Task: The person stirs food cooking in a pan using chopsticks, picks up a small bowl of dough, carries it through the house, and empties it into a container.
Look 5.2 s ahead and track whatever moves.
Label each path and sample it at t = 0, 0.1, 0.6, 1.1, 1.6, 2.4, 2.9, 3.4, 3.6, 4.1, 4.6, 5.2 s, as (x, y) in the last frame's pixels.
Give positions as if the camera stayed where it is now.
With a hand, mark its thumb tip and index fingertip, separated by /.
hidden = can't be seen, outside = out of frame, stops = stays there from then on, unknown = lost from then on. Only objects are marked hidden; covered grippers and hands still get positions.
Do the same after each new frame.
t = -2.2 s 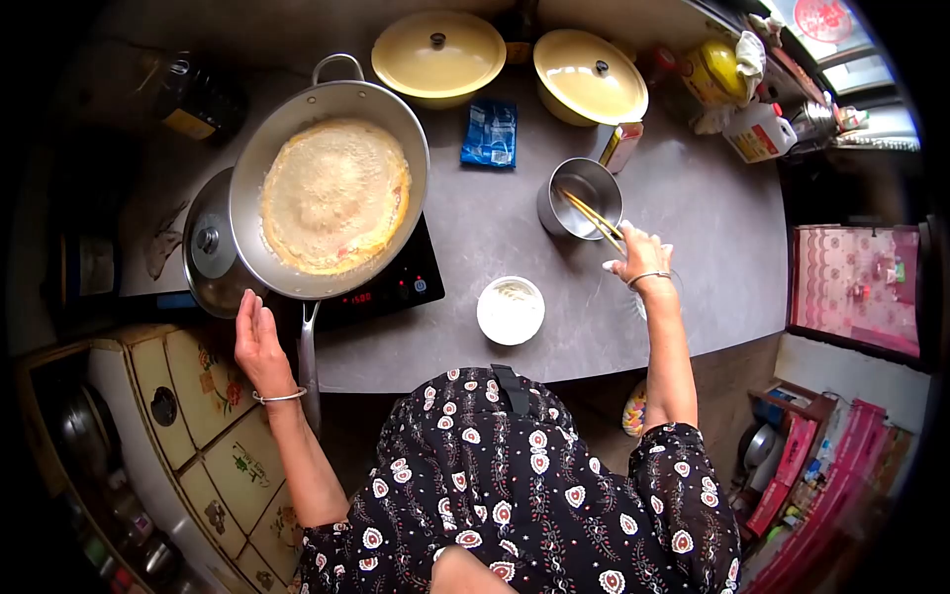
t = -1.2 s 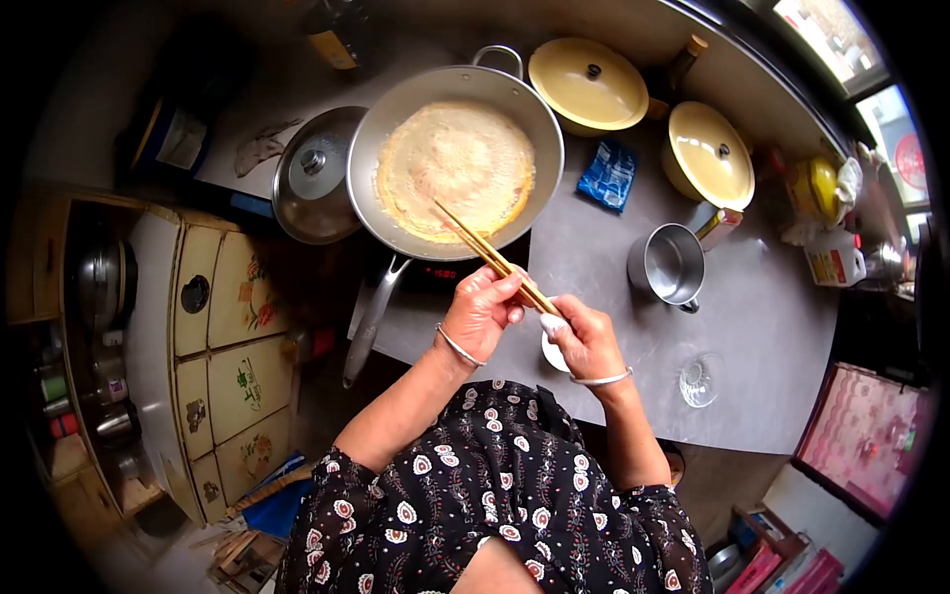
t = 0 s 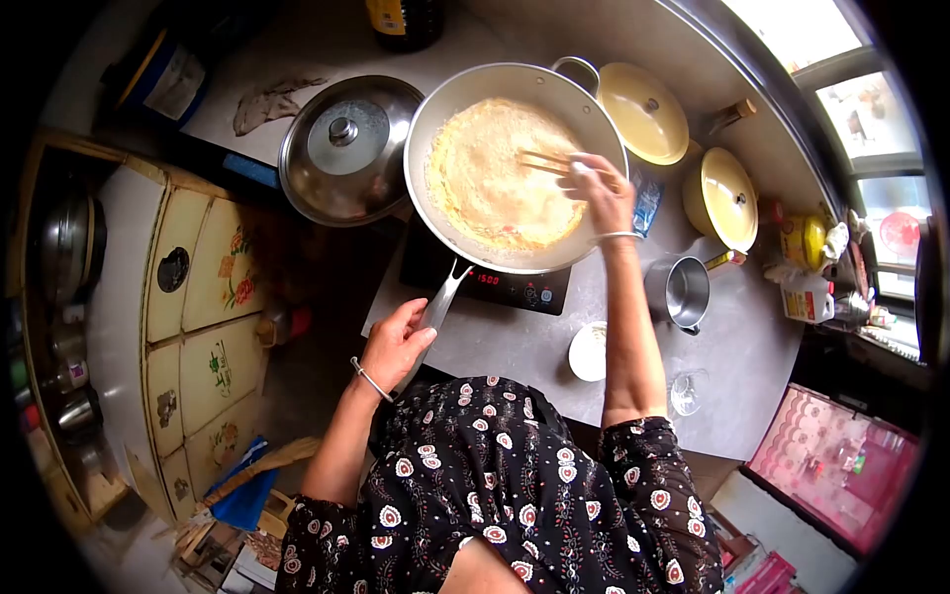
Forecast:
pair of wooden chopsticks: (566, 165) (530, 180) (525, 166) (521, 159) (561, 205) (580, 222) (586, 225) stops
left hand: (432, 332)/(427, 303) (435, 333)/(436, 305) (439, 334)/(445, 312) (442, 332)/(444, 316) (488, 357)/(495, 332) (494, 345)/(495, 321) (494, 350)/(498, 328) (509, 354)/(515, 333) (499, 348)/(504, 326) (449, 336)/(451, 317) (454, 325)/(462, 314) (452, 319)/(462, 311)
right hand: (579, 167)/(572, 158) (545, 177)/(537, 170) (535, 165)/(526, 160) (531, 157)/(524, 153) (564, 198)/(559, 194) (588, 217)/(584, 211) (593, 222)/(590, 214) (595, 216)/(591, 215) (598, 213)/(594, 212) (594, 219)/(590, 207) (599, 222)/(594, 212) (600, 223)/(595, 212)

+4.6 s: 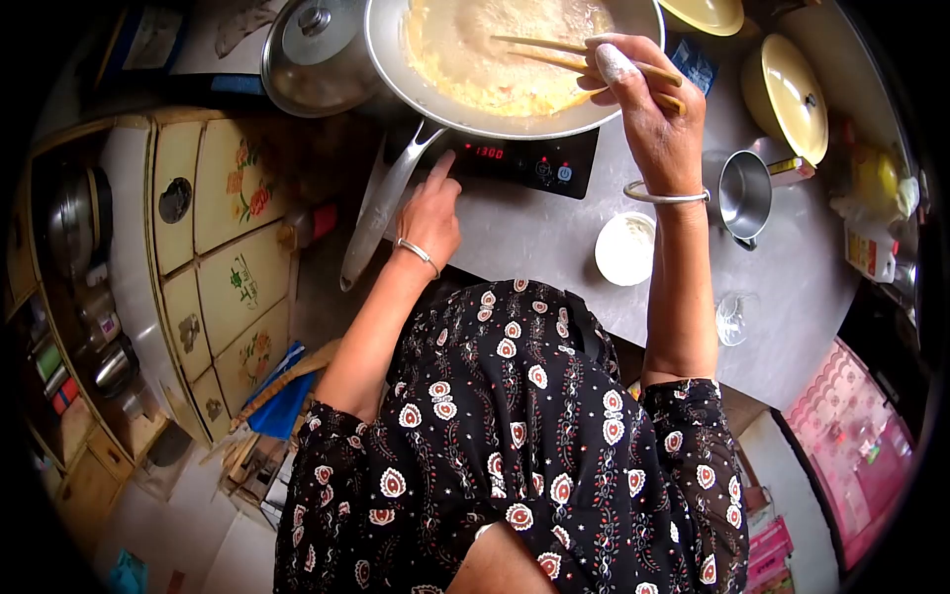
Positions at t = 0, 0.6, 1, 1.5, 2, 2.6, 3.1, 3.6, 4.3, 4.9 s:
pair of wooden chopsticks: (589, 62) (590, 60) (613, 48) (637, 28) outside outside outside outside (632, 1) (587, 60)
left hand: (444, 208)/(453, 195) (442, 202)/(453, 191) (437, 210)/(446, 198) (389, 226)/(388, 198) (378, 227)/(366, 176) (383, 221)/(376, 172) stops
right hand: (602, 54)/(598, 44) (605, 56)/(600, 45) (633, 48)/(626, 38) (647, 19)/(637, 12) outside outside outside outside outside (606, 46)/(600, 46)

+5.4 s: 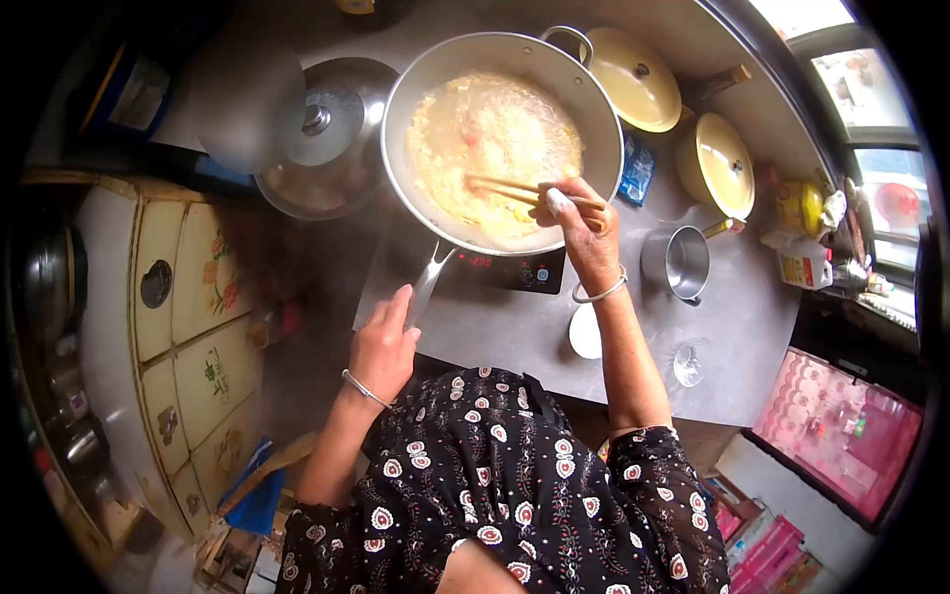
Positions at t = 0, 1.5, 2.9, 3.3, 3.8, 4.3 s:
pair of wooden chopsticks: (536, 198) (490, 221) (515, 222) (540, 210) (597, 195) (610, 163)
right hand: (549, 197)/(543, 192) (503, 225)/(501, 215) (524, 230)/(517, 215) (549, 213)/(540, 200) (625, 198)/(611, 187) (624, 165)/(617, 154)

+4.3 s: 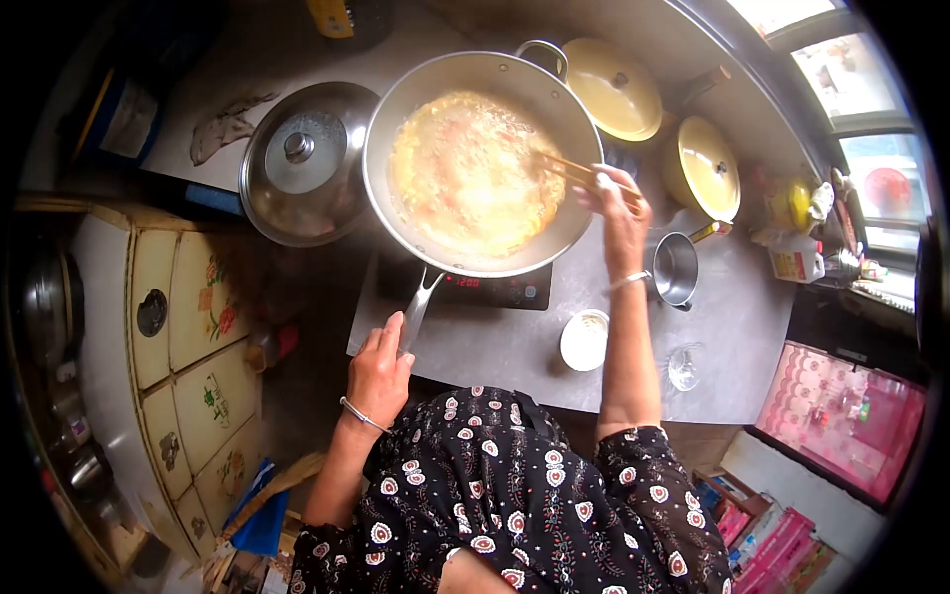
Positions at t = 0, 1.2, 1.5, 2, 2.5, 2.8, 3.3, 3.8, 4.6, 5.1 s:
pair of wooden chopsticks: (589, 178) (487, 152) (483, 188) (450, 190) (438, 214) (431, 255) (438, 246) (447, 260) (462, 264) (440, 235)
right hand: (604, 179)/(596, 168) (527, 142)/(515, 140) (511, 189)/(500, 184) (472, 192)/(464, 189) (451, 222)/(447, 214) (436, 276)/(431, 261) (440, 268)/(435, 251) (458, 282)/(454, 264) (470, 278)/(467, 258) (449, 255)/(441, 241)

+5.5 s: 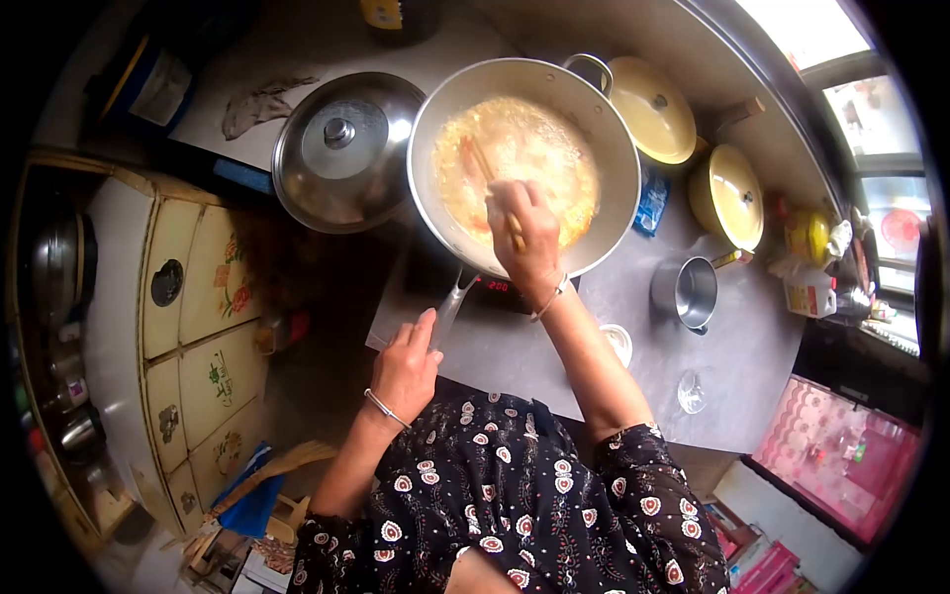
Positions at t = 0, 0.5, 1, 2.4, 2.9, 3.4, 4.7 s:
pair of wooden chopsticks: (496, 187) (495, 152) (470, 229) (482, 263) (484, 267) (487, 275) (490, 279)
right hand: (497, 204)/(496, 190) (498, 163)/(500, 155) (469, 244)/(474, 232) (479, 283)/(483, 266) (485, 290)/(489, 274) (490, 297)/(494, 283) (494, 304)/(497, 288)

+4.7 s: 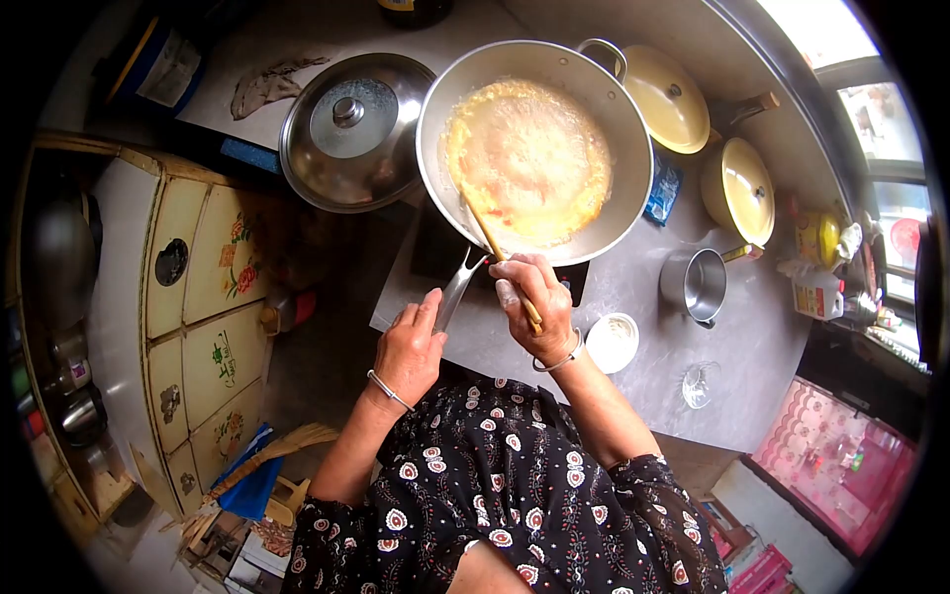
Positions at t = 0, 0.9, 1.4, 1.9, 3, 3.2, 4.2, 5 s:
pair of wooden chopsticks: (499, 258) (503, 253) (504, 260) (516, 283) (555, 284) (555, 283) (574, 285) (589, 289)
right hand: (503, 284)/(506, 268) (508, 270)/(509, 259) (500, 293)/(504, 276) (515, 307)/(524, 294) (571, 297)/(566, 287) (567, 296)/(566, 288) (600, 296)/(587, 288) (618, 296)/(604, 288)

